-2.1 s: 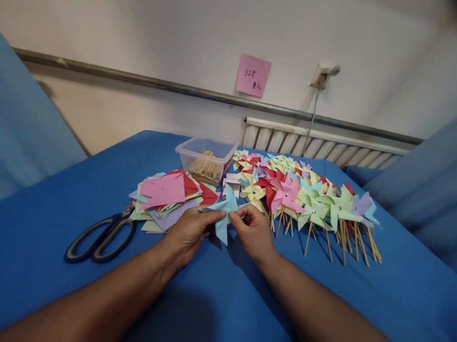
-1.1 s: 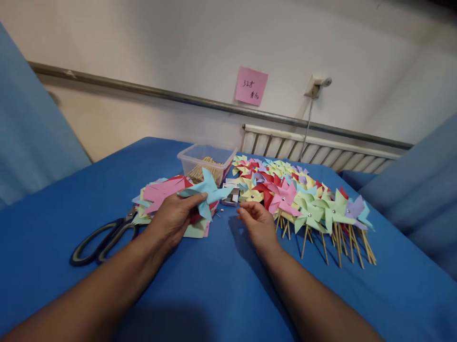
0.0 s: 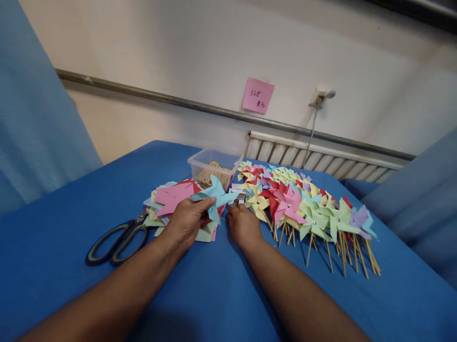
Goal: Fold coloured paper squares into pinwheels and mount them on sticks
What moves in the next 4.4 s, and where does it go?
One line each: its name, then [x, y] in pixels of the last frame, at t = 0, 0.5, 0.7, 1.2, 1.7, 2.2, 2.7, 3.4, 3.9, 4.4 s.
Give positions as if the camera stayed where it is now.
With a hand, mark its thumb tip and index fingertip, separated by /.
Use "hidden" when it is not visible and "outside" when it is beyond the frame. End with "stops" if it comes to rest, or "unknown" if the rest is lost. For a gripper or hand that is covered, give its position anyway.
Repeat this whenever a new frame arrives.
light blue paper pinwheel: [216, 198] [220, 201] [225, 203] [224, 201] [225, 204] [231, 213] stops
left hand: [220, 199]/[217, 200] [225, 203]/[222, 202] [228, 205]/[225, 206] [228, 205]/[223, 206] [227, 205]/[224, 208] [236, 216]/[231, 217] [237, 216]/[232, 219] [235, 218]/[232, 217] [232, 221]/[234, 218] [232, 222]/[236, 218]
right hand: [230, 214]/[229, 216] [231, 226]/[226, 227] [233, 224]/[230, 224] [237, 223]/[234, 221] [244, 218]/[242, 219] [240, 218]/[235, 219] [239, 217]/[236, 219] [240, 218]/[236, 221] stops

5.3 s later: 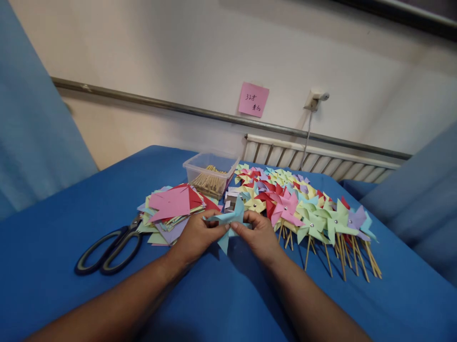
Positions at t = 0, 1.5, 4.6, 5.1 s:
light blue paper pinwheel: [231, 220] [220, 215] [224, 226] [226, 216]
thin wooden stick: hidden hidden [217, 150] [233, 221]
left hand: [234, 226]/[230, 223] [225, 215]/[222, 220] [225, 224]/[222, 230] [228, 215]/[226, 225]
right hand: [232, 224]/[233, 223] [231, 227]/[221, 217] [223, 164]/[219, 161] [233, 221]/[232, 229]

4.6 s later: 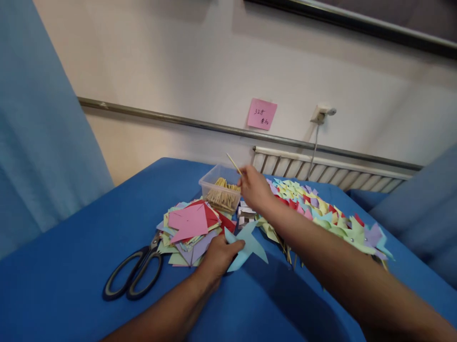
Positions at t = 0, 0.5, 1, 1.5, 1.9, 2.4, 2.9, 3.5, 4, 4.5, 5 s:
light blue paper pinwheel: [246, 244] [247, 234] [245, 234] stops
thin wooden stick: [236, 167] [255, 240] [251, 244] stops
left hand: [247, 242]/[244, 248] [250, 233]/[247, 243] [250, 233]/[248, 239] [250, 233]/[248, 237] [250, 233]/[247, 237] [249, 234]/[247, 238] [249, 235]/[246, 237] [248, 234]/[246, 236] [249, 235]/[246, 238] stops
right hand: [242, 182]/[237, 178] [257, 240]/[253, 247] [251, 247]/[251, 254] [252, 246]/[250, 254] [253, 246]/[249, 256] [250, 249]/[251, 257] stops

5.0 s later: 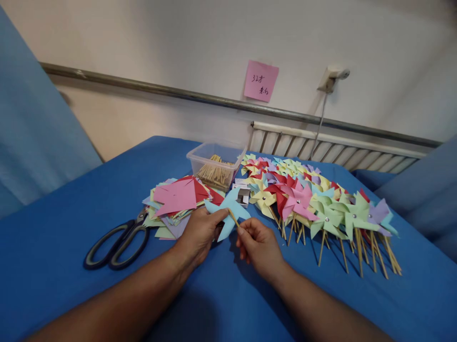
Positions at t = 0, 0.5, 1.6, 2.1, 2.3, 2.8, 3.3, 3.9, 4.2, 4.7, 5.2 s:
right hand: [235, 227]/[239, 234] [238, 225]/[238, 224] [238, 226]/[232, 217] [237, 228]/[232, 217] [237, 229]/[232, 217] [238, 230]/[232, 219] [238, 232]/[233, 218] [239, 232]/[232, 218] [240, 228]/[234, 213] stops

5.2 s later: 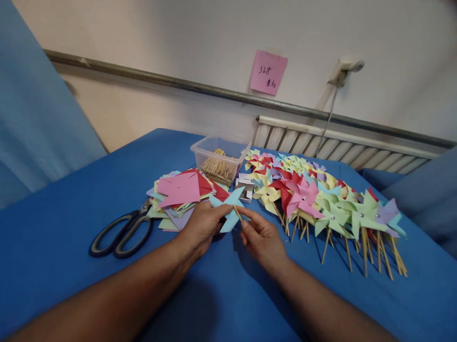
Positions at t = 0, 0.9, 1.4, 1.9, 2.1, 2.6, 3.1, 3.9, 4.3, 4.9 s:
right hand: [239, 219]/[234, 207] [240, 223]/[235, 209] [241, 224]/[235, 211] [241, 220]/[235, 212] [241, 220]/[235, 211] [242, 219]/[234, 211] [241, 223]/[235, 211] [245, 228]/[234, 212] stops

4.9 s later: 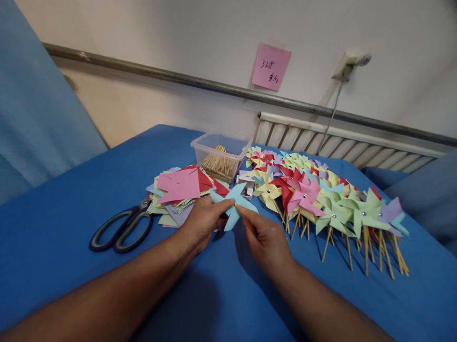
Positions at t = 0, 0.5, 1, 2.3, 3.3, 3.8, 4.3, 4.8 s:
light blue paper pinwheel: [234, 202] [233, 203] [235, 199] [242, 192] [335, 196] [337, 200] [338, 205] [338, 205]
thin wooden stick: hidden hidden hidden [244, 211] [319, 231] [326, 233] [330, 240] [330, 240]
small metal pin: hidden hidden hidden [241, 193] [334, 196] [336, 200] [338, 207] [338, 207]
left hand: [238, 200]/[234, 205] [238, 201]/[231, 210] [237, 197]/[230, 210] [240, 193]/[236, 197] [247, 201]/[242, 196] [250, 207]/[245, 202] [228, 186]/[223, 183] [206, 171]/[203, 168]
right hand: [246, 224]/[236, 207] [245, 224]/[234, 208] [246, 221]/[237, 206] [244, 208]/[240, 209] [320, 222]/[315, 234] [327, 223]/[325, 237] [271, 223]/[272, 234] [222, 218]/[221, 220]

